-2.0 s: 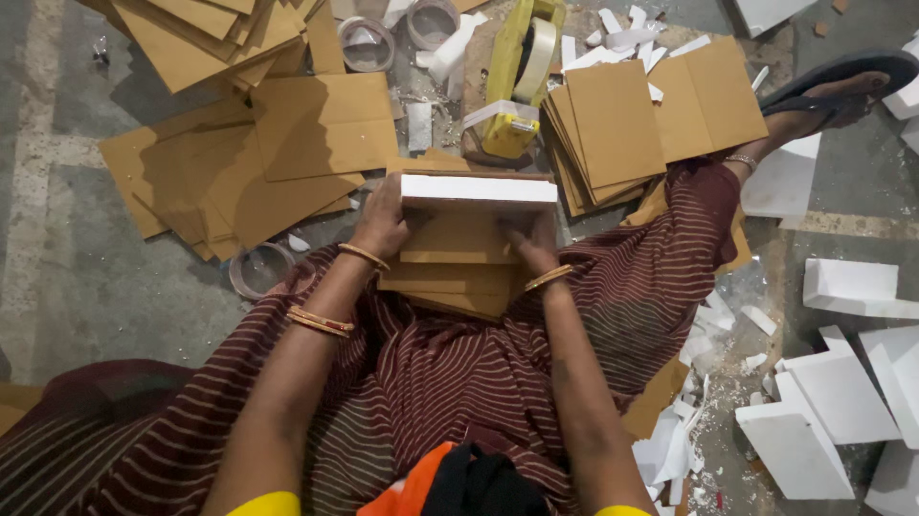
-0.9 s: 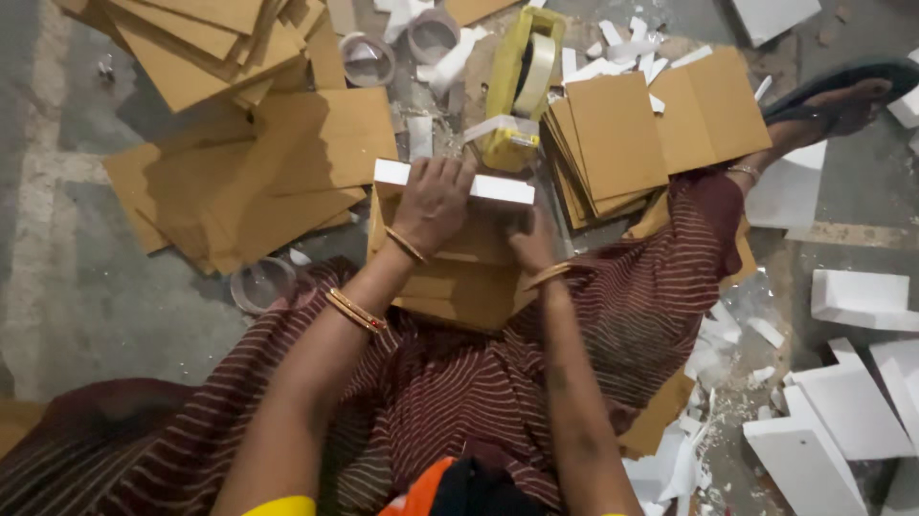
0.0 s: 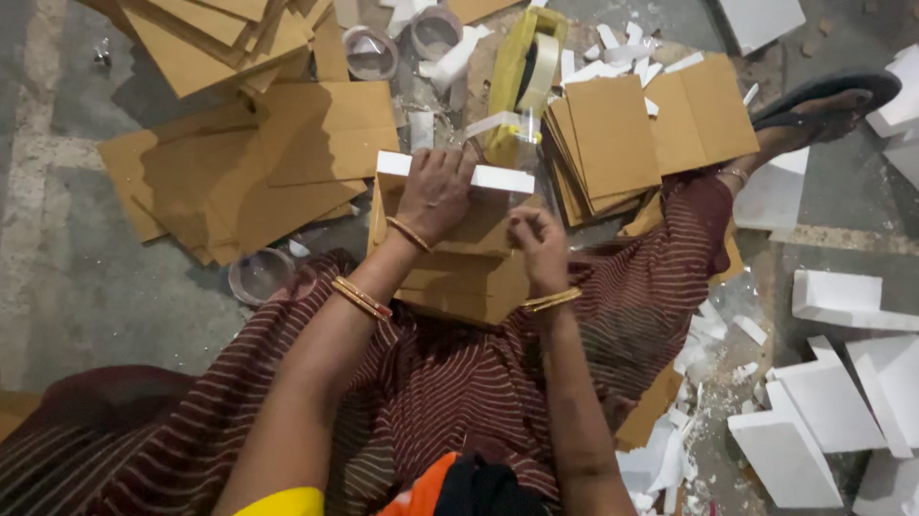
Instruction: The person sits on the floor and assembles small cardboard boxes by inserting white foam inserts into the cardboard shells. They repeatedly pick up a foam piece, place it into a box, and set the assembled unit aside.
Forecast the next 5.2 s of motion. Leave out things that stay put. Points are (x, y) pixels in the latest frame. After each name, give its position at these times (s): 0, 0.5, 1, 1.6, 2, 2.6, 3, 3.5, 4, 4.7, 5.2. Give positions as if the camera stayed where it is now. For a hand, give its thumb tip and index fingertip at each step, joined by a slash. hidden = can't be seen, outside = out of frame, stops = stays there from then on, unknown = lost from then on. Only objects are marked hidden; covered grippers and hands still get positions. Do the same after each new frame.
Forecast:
cardboard-covered foam corner piece: (462, 209) (463, 210) (463, 207) (463, 205) (468, 212) (468, 219) (516, 213) (521, 214) (534, 204) (542, 212) (534, 211)
left hand: (461, 176)/(469, 152) (468, 177)/(474, 154) (463, 180)/(471, 157) (469, 186)/(472, 152) (476, 192)/(489, 163) (475, 193)/(485, 177) (455, 165)/(471, 148) (455, 174)/(475, 149) (477, 166)/(483, 145) (487, 195)/(494, 156) (480, 189)/(490, 155)
right hand: (515, 219)/(512, 219) (511, 219)/(510, 213) (516, 216)/(526, 211) (523, 152)/(515, 157) (520, 184)/(508, 174) (551, 208)/(551, 186) (585, 222)/(594, 194) (542, 112)/(535, 122) (496, 203)/(496, 194) (516, 209)/(518, 206) (519, 141)/(519, 152)

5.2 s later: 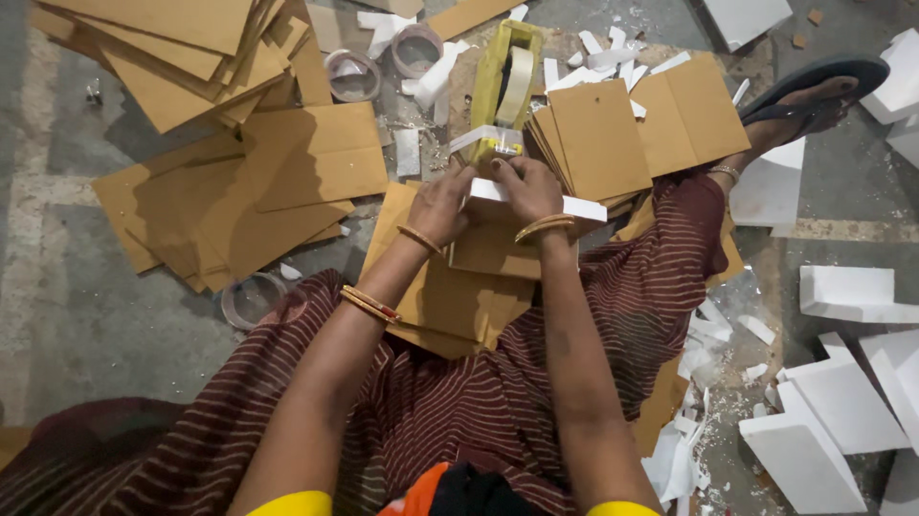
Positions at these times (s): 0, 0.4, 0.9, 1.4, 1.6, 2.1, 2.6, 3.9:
cardboard-covered foam corner piece: (520, 229) (521, 234) (514, 255) (513, 258) (516, 264) (523, 263) (574, 223) (429, 233)
left hand: (465, 211)/(471, 178) (455, 208)/(467, 184) (462, 237)/(465, 212) (464, 230)/(471, 206) (488, 225)/(510, 196) (504, 219)/(537, 186) (526, 260)/(482, 168) (445, 209)/(449, 190)
right hand: (499, 163)/(501, 173) (495, 178)/(497, 181) (505, 212)/(507, 203) (532, 261)/(534, 222) (537, 263)/(537, 227) (540, 261)/(541, 227) (572, 256)/(589, 244) (517, 157)/(515, 159)

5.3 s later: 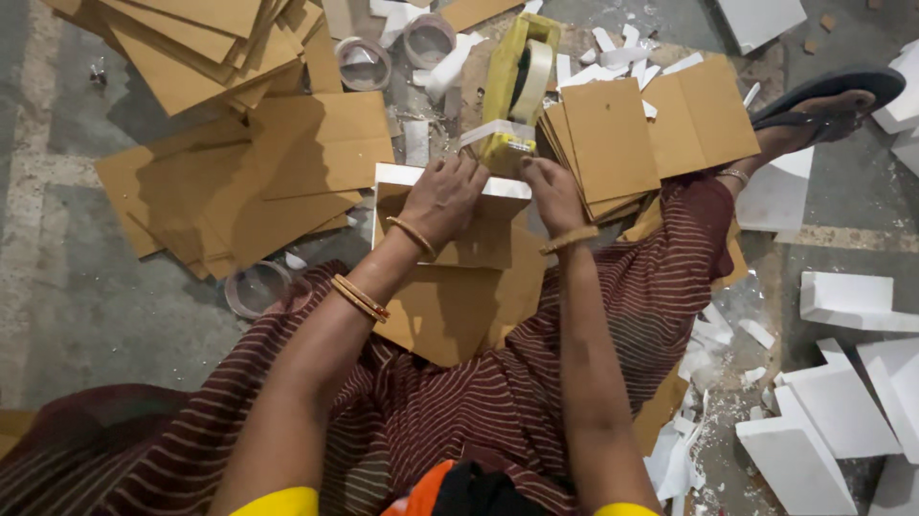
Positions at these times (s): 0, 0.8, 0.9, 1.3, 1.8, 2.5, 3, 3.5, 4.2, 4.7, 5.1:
cardboard-covered foam corner piece: (454, 218) (461, 236) (459, 237) (459, 237) (509, 228) (535, 227) (539, 226) (539, 223) (529, 235) (532, 251) (530, 262)
left hand: (470, 196)/(477, 178) (481, 227)/(497, 205) (481, 228)/(493, 208) (475, 225)/(489, 206) (448, 204)/(461, 180) (487, 199)/(493, 171) (493, 205)/(496, 184) (482, 204)/(488, 170) (470, 199)/(483, 176) (473, 220)/(481, 201) (482, 233)/(479, 218)
right hand: (525, 162)/(515, 162) (511, 216)/(502, 199) (512, 217)/(509, 200) (516, 244)/(522, 217) (596, 201)/(588, 166) (496, 220)/(495, 212) (492, 221)/(488, 216) (514, 217)/(514, 222) (508, 156)/(511, 172) (508, 188)/(509, 191) (514, 208)/(513, 206)

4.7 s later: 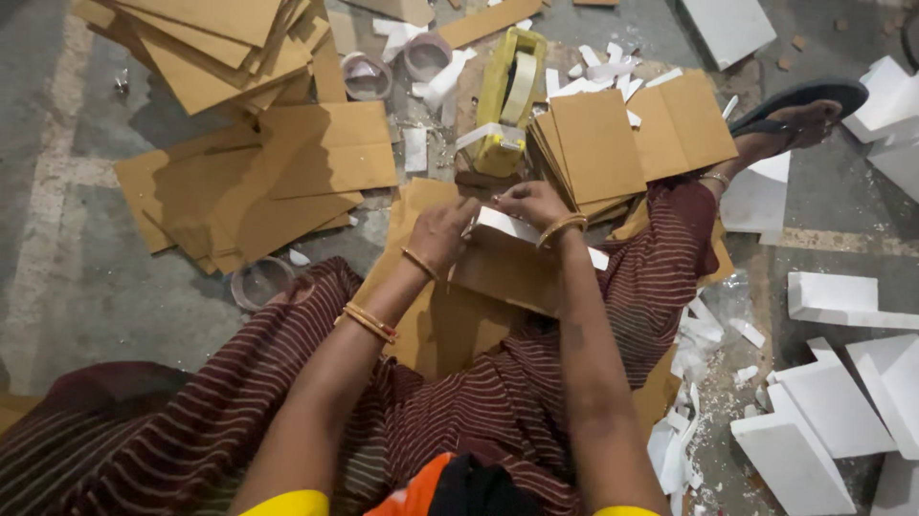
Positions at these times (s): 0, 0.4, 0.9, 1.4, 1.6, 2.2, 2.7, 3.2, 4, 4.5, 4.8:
cardboard-covered foam corner piece: (523, 261) (521, 272) (520, 275) (521, 269) (520, 265) (640, 168) (260, 91) hidden hidden hidden hidden
white L-shaped foam piece: (793, 457) (793, 457) (793, 457) (793, 457) (793, 457) (793, 457) (793, 457) (793, 457) (793, 457) (842, 460) (785, 470)
stack of brown cardboard sheets: (439, 302) (439, 302) (439, 302) (439, 302) (439, 302) (439, 302) (439, 302) (439, 302) (472, 282) (452, 288) (460, 292)
left hand: (465, 231)/(473, 213) (474, 242)/(471, 227) (498, 256)/(495, 225) (470, 251)/(483, 219) (469, 246)/(479, 209) (453, 253)/(447, 213) (444, 257)/(419, 196) (435, 261)/(413, 218) (436, 234)/(412, 214) (428, 264)/(413, 230) (438, 269)/(424, 238)
right hand: (500, 202)/(500, 206) (505, 222)/(505, 221) (500, 227)/(505, 223) (528, 184)/(528, 184) (534, 236)/(547, 213) (644, 232)/(647, 219) (436, 229)/(435, 208) (564, 242)/(566, 215) (790, 492)/outside (762, 463)/(832, 476) (717, 463)/(740, 477)

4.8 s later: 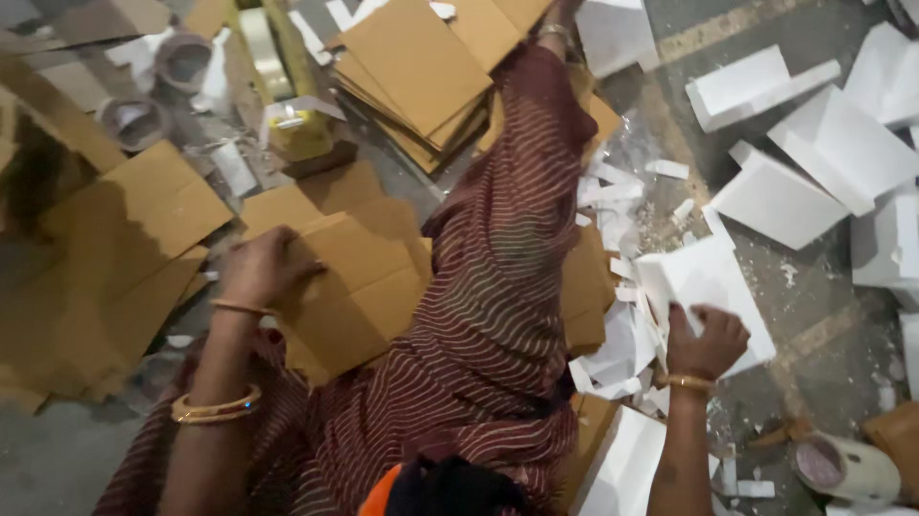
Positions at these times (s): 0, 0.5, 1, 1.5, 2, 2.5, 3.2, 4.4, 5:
white L-shaped foam piece: (704, 304) (684, 319) (699, 262) (235, 263) (291, 273) (292, 259) (313, 251) (328, 224) (310, 216)
stack of brown cardboard sheets: (345, 284) (346, 275) (342, 278) (336, 322) (336, 297) stops
left hand: (321, 268)/(295, 243) (329, 247)/(305, 218) (317, 248)/(295, 222) (270, 197)/(261, 183) (316, 236)/(285, 221) (318, 246)/(299, 217) (307, 248)/(249, 205) (299, 225)/(273, 195) (310, 207)/(289, 177)
right hand: (673, 308)/(697, 312) (694, 292)/(758, 286) (725, 235)/(773, 233) (352, 268)/(330, 260) (370, 289)/(331, 261) (397, 224)/(410, 178) (371, 221)/(379, 172) (403, 213)/(404, 156) (372, 203)/(376, 151)

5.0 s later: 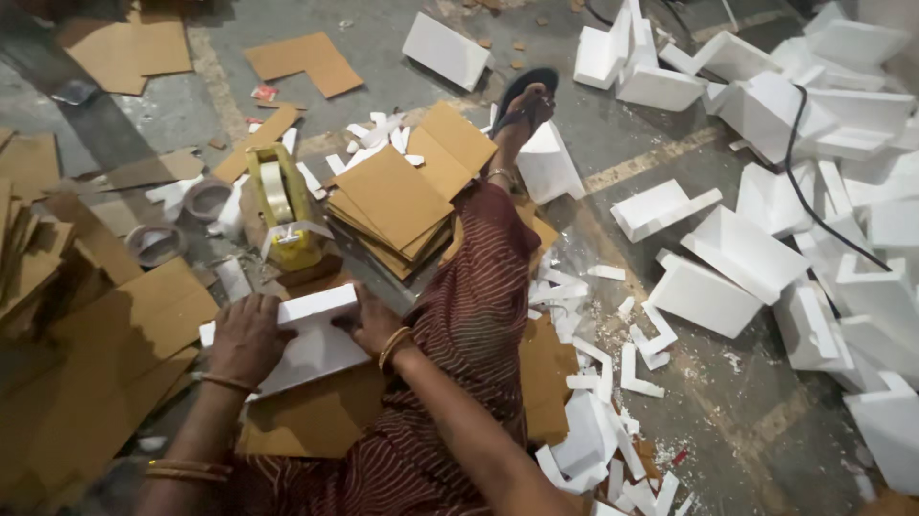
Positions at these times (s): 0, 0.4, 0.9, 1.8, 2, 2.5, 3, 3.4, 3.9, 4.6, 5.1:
white L-shaped foam piece: (294, 341) (311, 338) (305, 335) (219, 319) (198, 315) (175, 326) (182, 320) (231, 339) (228, 351) (275, 406) (291, 419)
stack of brown cardboard sheets: (313, 404) (313, 404) (313, 404) (313, 404) (313, 404) (313, 404) (313, 404) (313, 404) (295, 437) (300, 378) (261, 367)
left hand: (293, 334)/(275, 309) (305, 330)/(286, 308) (298, 327)/(282, 301) (207, 315)/(180, 287) (157, 313)/(152, 285) (138, 317)/(106, 295) (168, 318)/(113, 277) (219, 337)/(176, 293) (222, 351)/(177, 316) (265, 408)/(254, 359) (280, 418)/(269, 391)
right hand: (350, 327)/(354, 281) (414, 307)/(422, 273) (532, 292)/(498, 293) (302, 421)/(320, 383) (267, 459)/(286, 414) (395, 446)/(406, 388) outside/(377, 506) outside (367, 372)/(373, 338) (346, 330)/(344, 306) (340, 348)/(342, 323)

